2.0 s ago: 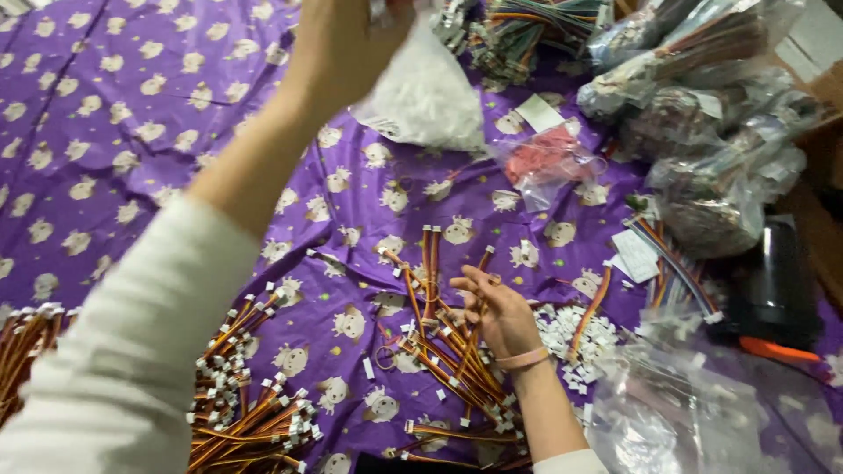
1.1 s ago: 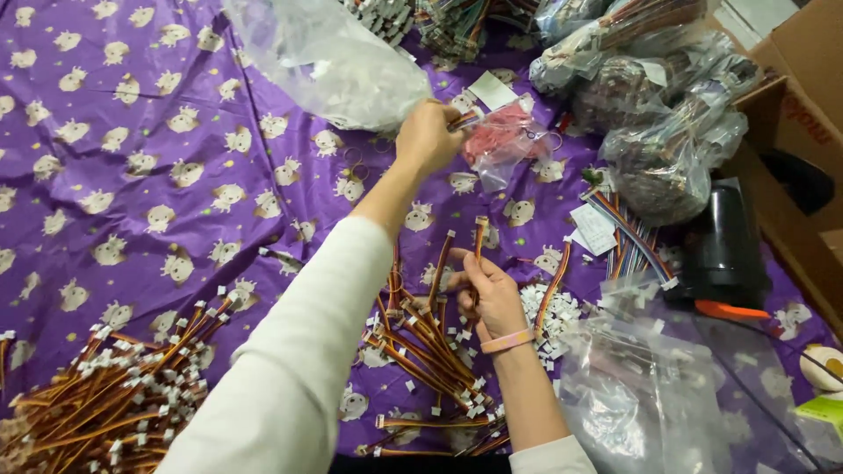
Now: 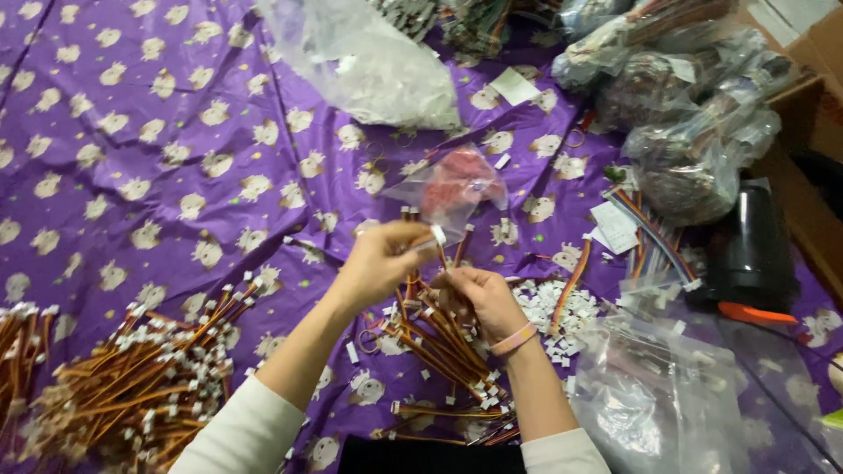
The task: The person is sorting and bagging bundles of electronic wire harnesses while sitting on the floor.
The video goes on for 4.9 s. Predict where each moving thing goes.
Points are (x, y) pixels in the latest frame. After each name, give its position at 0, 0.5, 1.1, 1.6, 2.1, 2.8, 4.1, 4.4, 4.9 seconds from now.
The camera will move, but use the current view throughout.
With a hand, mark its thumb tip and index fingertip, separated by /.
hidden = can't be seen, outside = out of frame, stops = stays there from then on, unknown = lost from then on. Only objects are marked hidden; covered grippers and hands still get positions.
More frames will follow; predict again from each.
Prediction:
short purple and white ribbon cable: (419, 242) (308, 293) (329, 384) (325, 408) (309, 399) (314, 397) (314, 405) (267, 389) (232, 378)
single orange wire harness: (449, 270) (367, 309) (335, 341) (332, 368) (343, 398) (348, 396) (343, 407) (249, 406) (225, 395)
small bunch of orange wire harnesses: (410, 269) (410, 269) (410, 269) (410, 269) (410, 269) (410, 269) (410, 269) (410, 269) (444, 269)
left hand: (430, 255)/(437, 241) (329, 304)/(331, 301) (321, 384)/(329, 369) (326, 414)/(334, 397) (309, 426)/(325, 397) (314, 416)/(323, 392) (330, 416)/(338, 399) (278, 395)/(280, 387) (253, 387)/(241, 368)
right hand: (452, 273)/(441, 281) (400, 334)/(394, 326) (350, 371)/(349, 369) (347, 391)/(344, 388) (347, 421)/(338, 378) (357, 390)/(361, 375) (343, 405)/(342, 394) (364, 322)/(385, 287) (449, 278)/(447, 257)

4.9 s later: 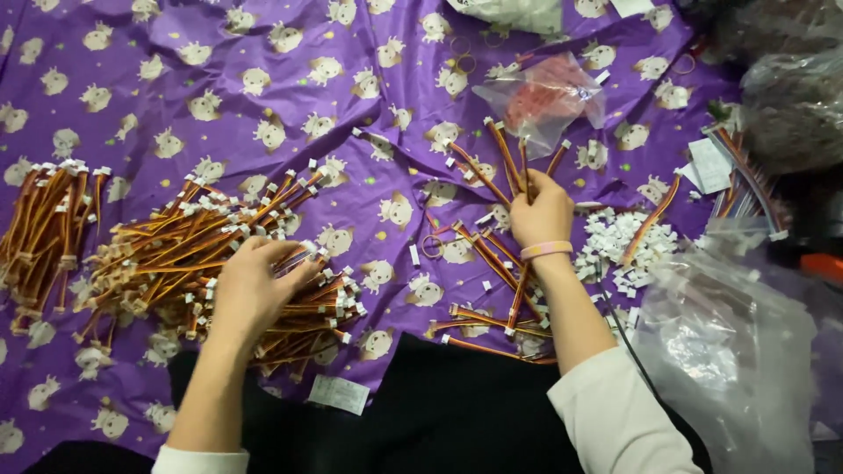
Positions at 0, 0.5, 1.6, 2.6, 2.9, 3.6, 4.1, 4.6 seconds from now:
short purple and white ribbon cable: (292, 259) (413, 246) (413, 269) hidden hidden hidden hidden hidden
small bunch of orange wire harnesses: (518, 184) (542, 174) (513, 189) stops
large bundle of orange wire harnesses: (306, 316) (306, 316) (306, 316) (306, 316) (306, 316) (294, 282) (254, 261) (395, 266)
left hand: (319, 268)/(304, 250) (419, 262)/(429, 257) (494, 318)/(491, 306) outside/(448, 436) (396, 469)/(413, 443) (286, 306)/(284, 275) (306, 281)/(288, 252) (350, 311)/(334, 254)
right hand: (522, 195)/(522, 172) (551, 194)/(551, 174) (606, 295)/(593, 280) unknown

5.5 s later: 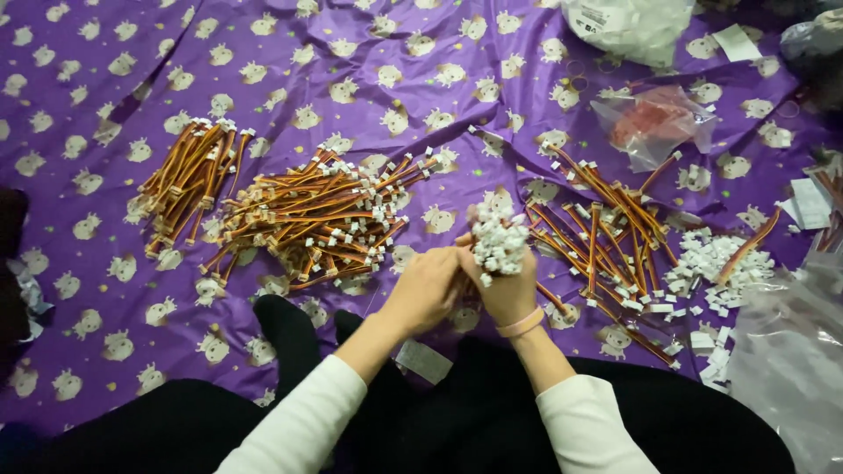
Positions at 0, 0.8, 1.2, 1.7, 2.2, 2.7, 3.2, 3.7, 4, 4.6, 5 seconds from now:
large bundle of orange wire harnesses: (498, 248) (488, 243) (494, 244) (479, 250) (459, 257) (446, 267) (442, 271) (445, 274) (433, 291) (469, 268) (464, 263)
handful of orange wire harnesses: (296, 211) (295, 209) (214, 143) (413, 218) hidden hidden hidden hidden hidden hidden hidden
left hand: (460, 279)/(458, 270) (326, 229)/(316, 204) (260, 149)/(240, 146) (456, 236)/(426, 197) (467, 298)/(388, 183) (452, 284)/(437, 250) (454, 310)/(441, 246) (416, 269)/(431, 216) (514, 248)/(531, 212) (469, 175)/(494, 178) (456, 178)/(459, 145)
right hand: (457, 251)/(467, 245) (450, 249)/(456, 248) (456, 243)/(464, 243) (448, 277)/(459, 219) (455, 284)/(461, 240) (465, 284)/(465, 250) (435, 287)/(431, 266) (424, 290)/(437, 290) (419, 309)/(435, 285) (433, 287)/(454, 273) (430, 282)/(448, 262)

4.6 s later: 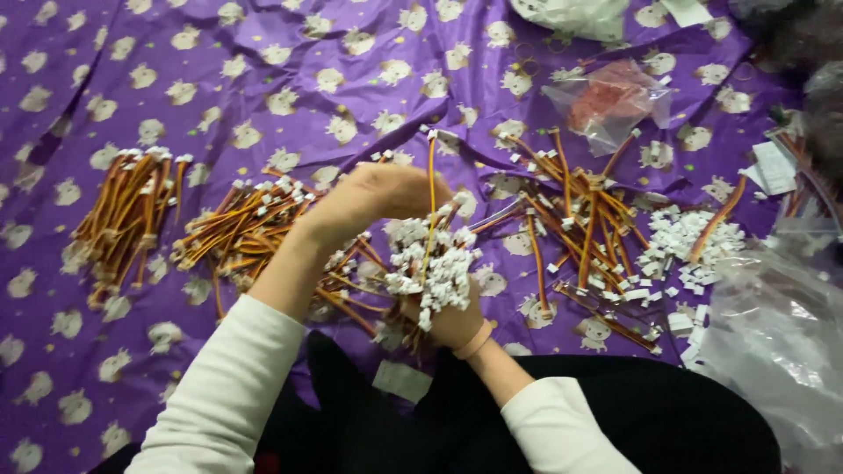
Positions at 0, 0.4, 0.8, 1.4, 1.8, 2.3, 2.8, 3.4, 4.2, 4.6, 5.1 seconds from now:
large bundle of orange wire harnesses: (429, 279) (423, 274) (417, 273) (429, 265) (397, 264) (404, 265) (402, 277) (477, 256) (483, 248) (496, 238) (480, 273)
left hand: (412, 185)/(441, 183) (390, 196)/(391, 157) (409, 164)/(418, 161) (375, 270)/(413, 240) (431, 304)/(424, 266) (436, 299)/(425, 254) (428, 327)/(404, 238) (393, 343)/(397, 293) (367, 292)/(379, 281) (273, 235)/(309, 255) (378, 240)/(387, 245)
right hand: (392, 304)/(413, 286) (389, 299)/(407, 275) (387, 297)/(406, 275) (402, 290)/(423, 250) (383, 321)/(408, 229) (382, 324)/(385, 280) (399, 336)/(390, 294) (470, 259)/(456, 219) (485, 246)/(462, 202) (514, 237)/(485, 205) (501, 277)/(460, 215)

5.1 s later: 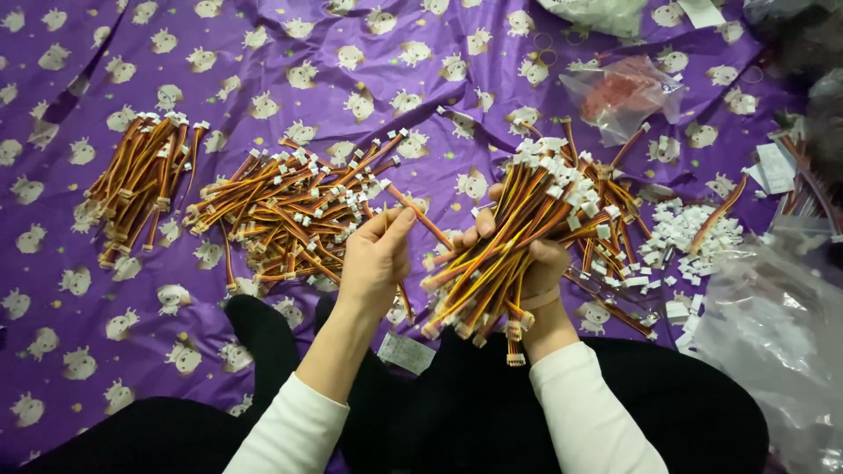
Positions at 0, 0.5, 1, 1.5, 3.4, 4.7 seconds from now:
large bundle of orange wire harnesses: (514, 244) (537, 221) (503, 233) (494, 244) (485, 243) (431, 250)
left hand: (409, 211)/(416, 217) (352, 205)/(368, 205) (415, 226)/(423, 239) (459, 264)/(495, 219) (509, 291)/(517, 231) (449, 304)/(422, 192)
right hand: (536, 248)/(496, 187) (554, 231)/(523, 171) (520, 227)/(486, 183) (511, 244)/(493, 214) (486, 245)/(494, 235) (407, 294)/(471, 185)

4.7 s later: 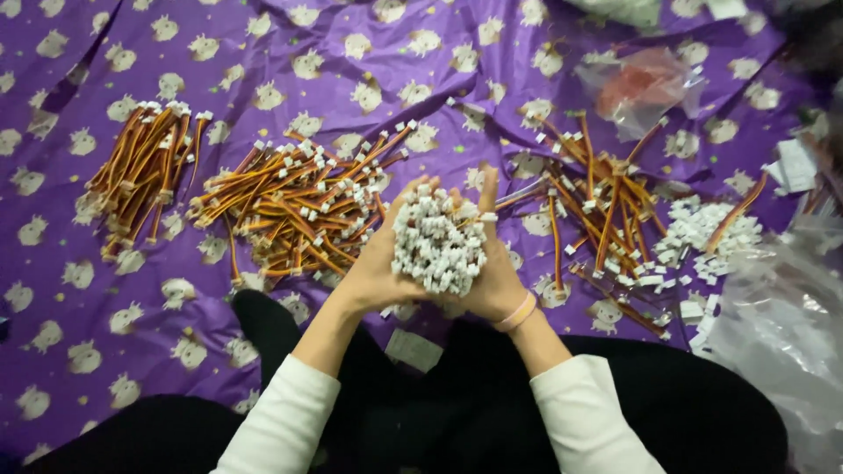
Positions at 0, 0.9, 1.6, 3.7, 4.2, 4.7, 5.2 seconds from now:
large bundle of orange wire harnesses: (439, 246) (437, 247) (410, 246) (407, 247) (401, 253) (403, 262) (437, 307)
empty clear zip bag: hidden hidden outside outside outside outside (560, 242)
left hand: (457, 303)/(429, 186) (443, 317)/(452, 256) (465, 249)/(440, 228) (430, 256)/(431, 237) (425, 261)/(428, 244) (425, 274)/(432, 243) (462, 323)/(469, 296)
right hand: (413, 291)/(481, 179) (416, 295)/(441, 190) (417, 323)/(445, 213) unknown

